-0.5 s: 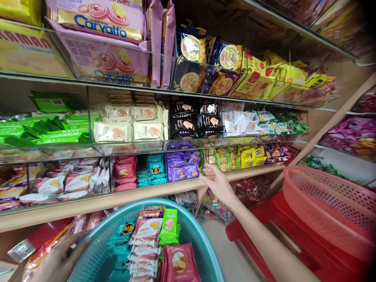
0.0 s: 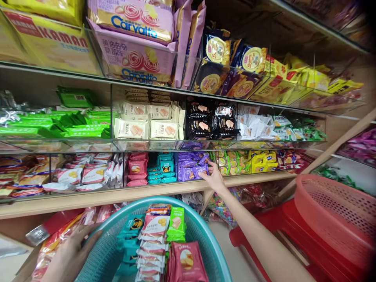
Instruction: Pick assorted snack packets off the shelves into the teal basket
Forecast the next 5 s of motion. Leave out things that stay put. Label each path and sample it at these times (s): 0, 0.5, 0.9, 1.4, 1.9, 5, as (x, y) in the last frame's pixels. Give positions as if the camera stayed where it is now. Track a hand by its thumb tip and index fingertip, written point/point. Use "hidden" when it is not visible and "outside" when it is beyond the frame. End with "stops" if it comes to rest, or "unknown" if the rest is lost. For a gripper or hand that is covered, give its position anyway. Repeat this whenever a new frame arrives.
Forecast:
teal plastic basket: hidden (151, 256) (146, 281) outside outside hidden
purple snack packet: (201, 171) (205, 171) (209, 173) (179, 236) outside hidden
right hand: (200, 172)/(208, 162) (200, 173)/(204, 169) (206, 171)/(212, 170) (177, 232)/(178, 217) outside (210, 162)/(207, 162)

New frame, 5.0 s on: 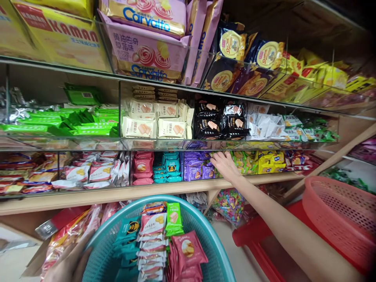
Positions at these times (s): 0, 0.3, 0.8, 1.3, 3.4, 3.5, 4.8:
teal plastic basket: hidden (158, 252) (158, 252) (156, 275) outside outside (149, 267)
purple snack packet: hidden hidden (211, 162) (211, 199) outside outside outside
right hand: (217, 162)/(213, 162) (216, 161)/(214, 162) (222, 161)/(218, 161) (207, 206)/(209, 199) unknown

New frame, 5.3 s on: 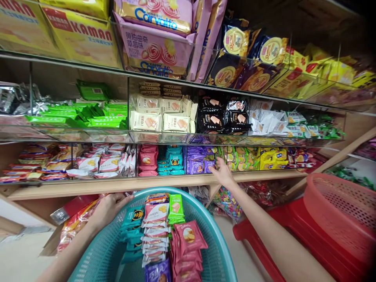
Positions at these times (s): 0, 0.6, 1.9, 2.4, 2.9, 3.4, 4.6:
teal plastic basket: (154, 247) (155, 249) (151, 273) (153, 275) (153, 276) (152, 267) (156, 245)
purple snack packet: (209, 166) (211, 166) outside outside outside (162, 271) outside
right hand: (210, 166)/(215, 157) (208, 168)/(213, 158) outside/(147, 277) (152, 276)/(150, 262) outside/(142, 268) outside (198, 161)/(194, 155)

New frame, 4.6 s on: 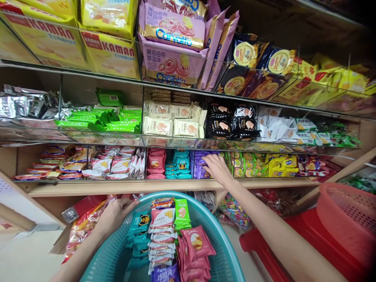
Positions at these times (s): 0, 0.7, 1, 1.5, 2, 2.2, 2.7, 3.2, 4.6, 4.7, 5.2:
teal plastic basket: (163, 248) (164, 253) (161, 258) (160, 265) (161, 280) (162, 281) outside outside (161, 262) stops
purple snack packet: hidden (206, 175) (194, 192) (174, 220) (165, 261) outside outside outside (165, 276) stops
right hand: (205, 165)/(202, 159) (208, 177)/(207, 175) (196, 192)/(195, 185) (178, 216)/(178, 212) (167, 265)/(162, 247) outside/(154, 276) outside/(157, 272) (165, 275)/(166, 259) (203, 178)/(200, 169) (207, 173)/(204, 164) (207, 175)/(203, 165)

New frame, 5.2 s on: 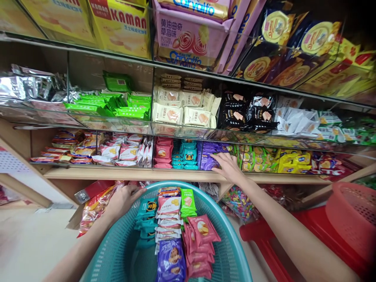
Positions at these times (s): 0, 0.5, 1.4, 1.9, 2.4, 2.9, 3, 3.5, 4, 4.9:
teal plastic basket: (168, 243) (167, 252) (165, 257) (166, 258) (164, 248) (167, 233) (168, 231) (168, 230) (167, 230) (168, 242)
purple snack packet: (210, 164) (215, 163) (170, 257) (169, 255) (170, 253) (172, 246) stops
purple snack packet: hidden hidden hidden hidden hidden hidden hidden hidden (218, 152) (214, 182)
right hand: (213, 167)/(210, 157) (213, 166)/(215, 163) (171, 259)/(171, 249) (176, 254)/(169, 251) (175, 247)/(172, 236) (228, 153)/(227, 155) (228, 148)/(227, 151) (220, 143)/(219, 146) (219, 143)/(218, 145) (229, 178)/(231, 180)

